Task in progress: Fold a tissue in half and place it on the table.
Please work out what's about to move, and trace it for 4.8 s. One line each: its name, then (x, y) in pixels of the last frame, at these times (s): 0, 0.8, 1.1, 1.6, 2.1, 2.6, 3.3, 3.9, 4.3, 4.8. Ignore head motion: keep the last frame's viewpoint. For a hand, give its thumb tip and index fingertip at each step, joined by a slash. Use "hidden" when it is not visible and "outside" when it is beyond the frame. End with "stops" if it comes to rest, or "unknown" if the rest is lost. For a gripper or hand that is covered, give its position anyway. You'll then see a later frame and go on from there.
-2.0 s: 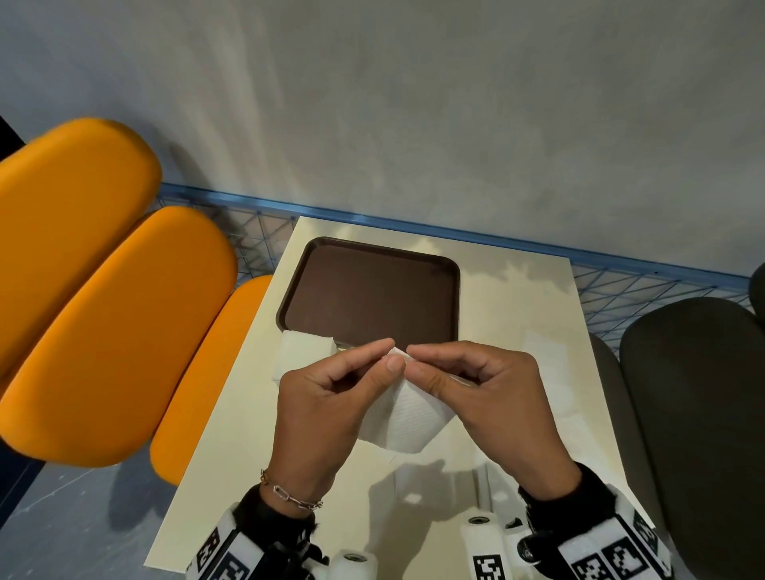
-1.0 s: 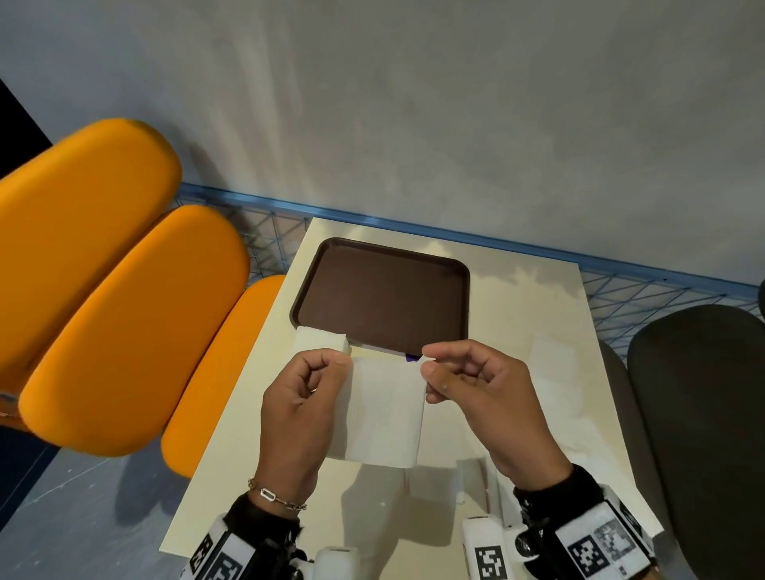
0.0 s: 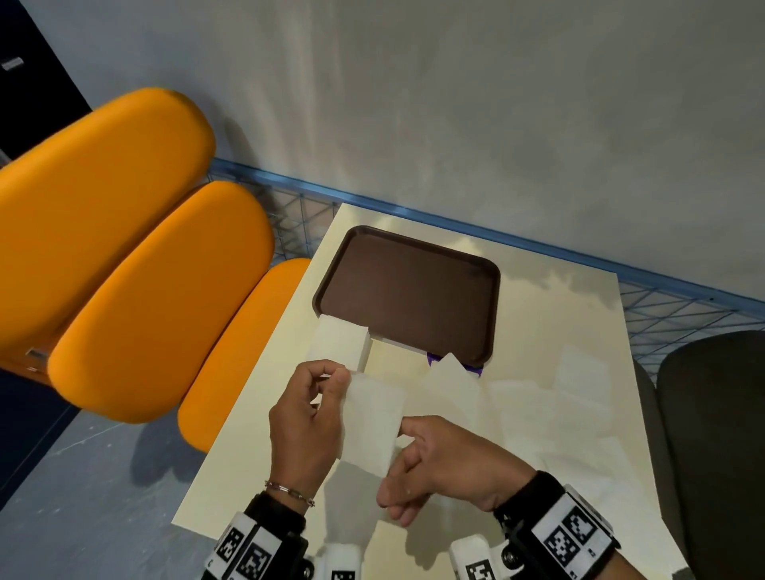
white tissue: (371, 422) (335, 341) stops
white tissue: hidden hidden hidden hidden (449, 455) (452, 456) (449, 440) (440, 435) (443, 446) (437, 453)
left hand: (341, 371)/(343, 372) (318, 361)/(316, 361) (319, 352)/(315, 351) (321, 354)/(298, 353) (402, 438)/(397, 432) (432, 433)/(427, 439) (430, 426)/(428, 428) (412, 418)/(420, 433) (412, 431)/(420, 442) (398, 389)/(413, 411)
right hand: (382, 498)/(367, 452) (354, 360)/(357, 362) (353, 355)/(360, 354) (351, 367)/(367, 363) (466, 474)/(472, 433) (459, 466)/(478, 422) (475, 443)/(471, 436) (465, 423)/(475, 419) (468, 432)/(476, 433) (456, 451)/(458, 420)

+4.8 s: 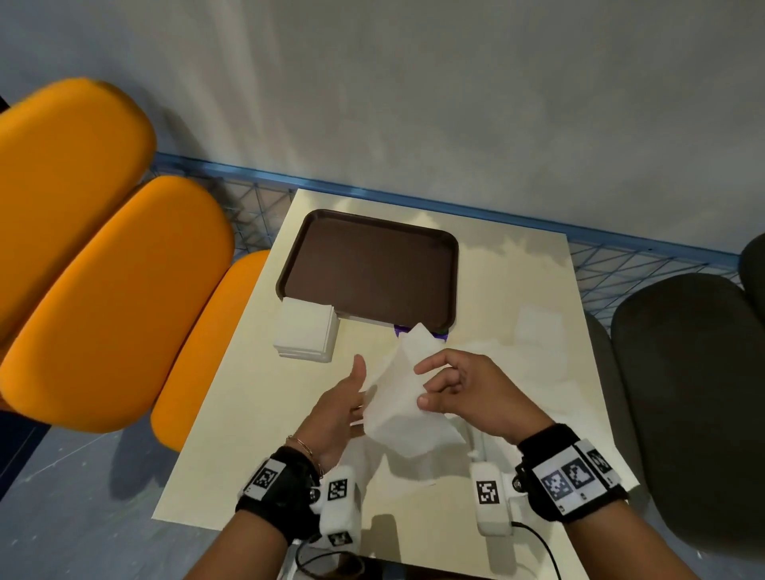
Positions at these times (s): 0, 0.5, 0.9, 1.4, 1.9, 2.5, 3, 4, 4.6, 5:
white tissue: (403, 409) (388, 421) (400, 436) (405, 401) (403, 381) (403, 367) (406, 368) (388, 378) (363, 404) (364, 397)
left hand: (361, 356)/(379, 375) (391, 399)/(407, 399) (404, 395)/(416, 405) (399, 376)/(398, 357) (380, 353)/(371, 322) (374, 341)/(372, 311) (381, 344)/(377, 313) (348, 346)/(358, 337) (323, 363)/(330, 359) (324, 360)/(329, 360)
right hand: (418, 403)/(418, 376) (422, 412)/(409, 411) (453, 421)/(428, 426) (422, 371)/(430, 367) (420, 352)/(426, 345) (414, 336)/(421, 332) (416, 337)/(423, 334) (413, 343)/(404, 332) (386, 360)/(377, 368) (390, 414)/(389, 398)

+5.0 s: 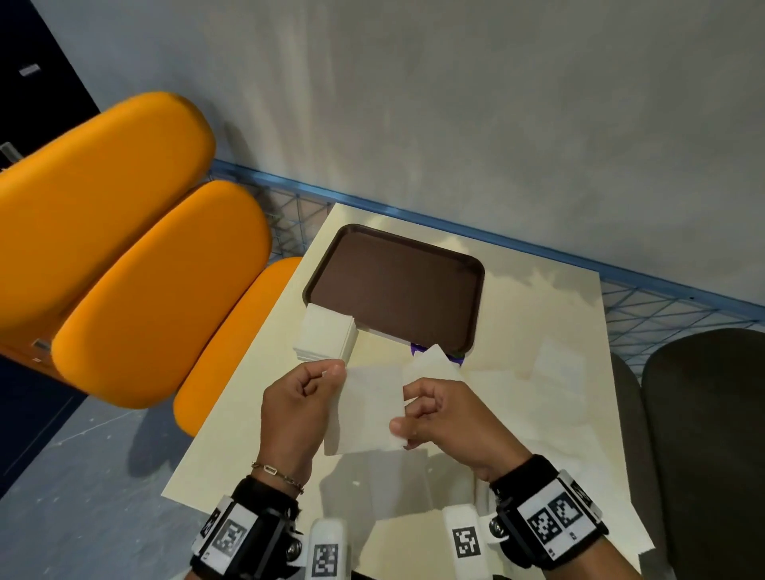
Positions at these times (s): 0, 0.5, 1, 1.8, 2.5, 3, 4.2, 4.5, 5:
white tissue: (369, 408) (387, 418) (335, 340) (323, 329) stops
white tissue: hidden hidden hidden hidden (394, 443) (405, 437) (479, 446) (468, 421) (434, 366)
left hand: (336, 366)/(341, 367) (369, 371)/(374, 372) (327, 365)/(329, 370) (302, 343)/(298, 345) (374, 421)/(360, 410) (380, 410)/(356, 417) (476, 431)/(458, 428) (464, 402)/(455, 393) (414, 334)/(415, 323)
right hand: (393, 428)/(394, 412) (422, 433)/(418, 391) (357, 350)/(358, 353) (330, 350)/(347, 351) (400, 450)/(425, 429) (412, 447)/(418, 436) (512, 430)/(519, 419) (484, 385)/(486, 384) (456, 341)/(458, 346)

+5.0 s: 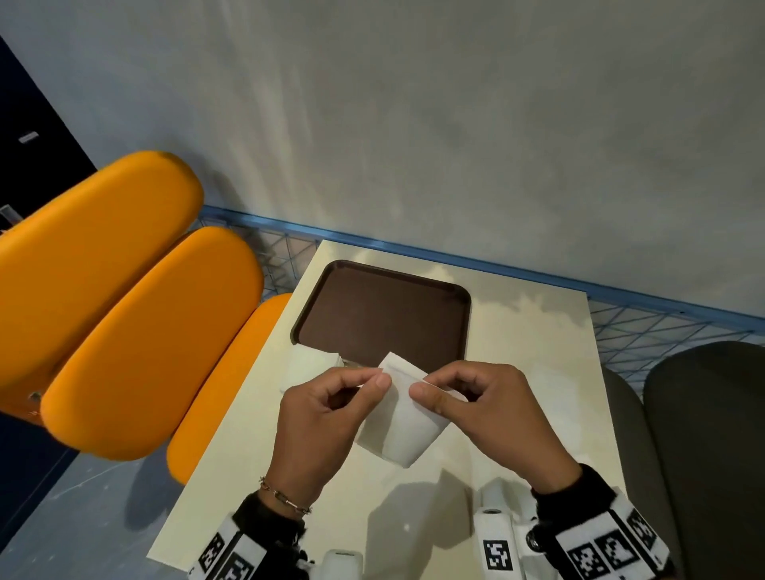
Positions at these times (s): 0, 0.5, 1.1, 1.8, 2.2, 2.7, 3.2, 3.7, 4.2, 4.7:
white tissue: (400, 416) (395, 418) (386, 425) (392, 432) (382, 433) (335, 427) (295, 419) (295, 392) (307, 368) (310, 370)
left hand: (378, 386)/(381, 373) (372, 395)/(370, 374) (366, 389)/(366, 385) (369, 381)/(376, 379) (351, 381)/(356, 385) (308, 385)/(313, 390) (282, 379)/(286, 383) (283, 372)/(276, 371) (294, 377)/(290, 380) (297, 380)/(284, 382)
right hand: (421, 390)/(424, 394) (406, 381)/(411, 387) (403, 392)/(407, 384) (411, 395)/(413, 380) (425, 385)/(418, 365) (350, 432)/(348, 416) (296, 472)/(299, 454) (315, 391)/(319, 392) (323, 378)/(330, 377) (324, 384)/(336, 383)

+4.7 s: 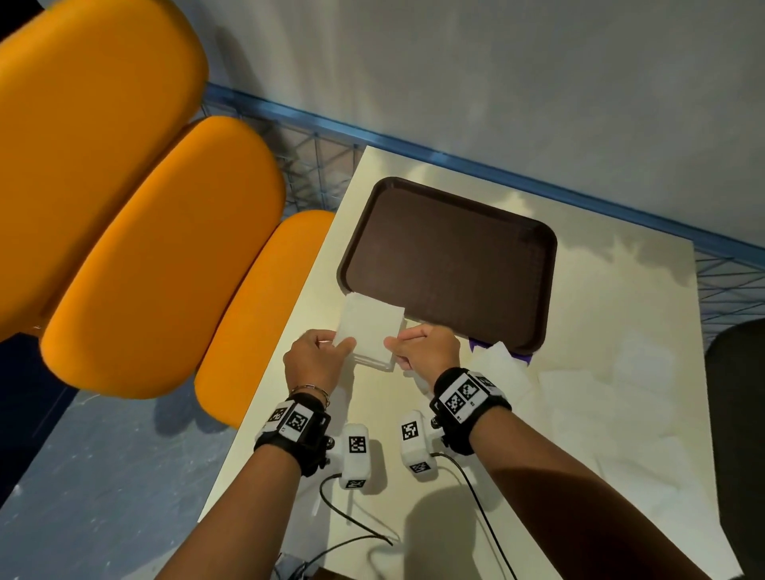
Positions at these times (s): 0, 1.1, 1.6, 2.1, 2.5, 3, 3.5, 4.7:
white tissue: (501, 370) (482, 400) (493, 436) (529, 464) (545, 435) (560, 482) (597, 537) (641, 546)
left hand: (352, 336)/(335, 337) (449, 417)/(438, 420) (482, 444)/(470, 438) (490, 451)/(446, 422) (514, 418)/(500, 381) (544, 429)/(526, 406) (580, 484)/(560, 468) (610, 497)/(588, 426)
right hand: (384, 342)/(398, 341) (481, 444)/(486, 415) (506, 423)/(499, 412) (524, 431)/(535, 444) (561, 450)/(565, 433) (617, 514)/(628, 508) (661, 558)/(652, 518) (658, 469)/(659, 468)

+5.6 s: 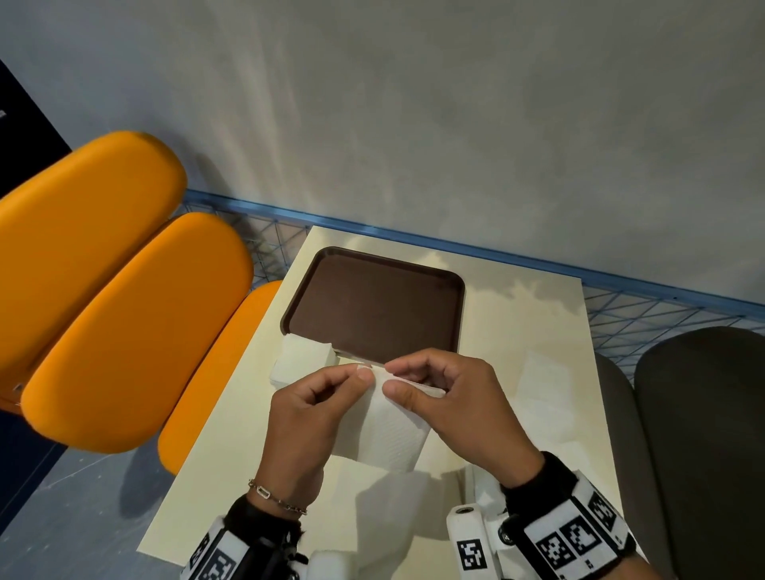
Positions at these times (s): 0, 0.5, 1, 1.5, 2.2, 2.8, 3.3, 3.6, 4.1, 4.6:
white tissue: (385, 422) (370, 416) (330, 422) (293, 415) (291, 361) (303, 362) stops
white tissue: hidden hidden hidden hidden hidden hidden hidden (386, 443) (397, 457) (386, 451)
left hand: (364, 377)/(367, 368) (337, 365)/(341, 365) (302, 379)/(304, 378) (271, 376)/(274, 374) (278, 379)/(278, 387) (287, 374)/(278, 374) (289, 374)/(260, 379) (331, 432)/(327, 427) (376, 459)/(369, 461) (382, 443)/(386, 438)
right hand: (391, 388)/(391, 372) (405, 378)/(410, 355) (341, 457)/(338, 421) (293, 461)/(295, 434) (311, 370)/(316, 370) (320, 379)/(327, 381) (345, 391)/(358, 384) (403, 444)/(421, 403) (404, 453)/(418, 418) (398, 444)/(396, 442)

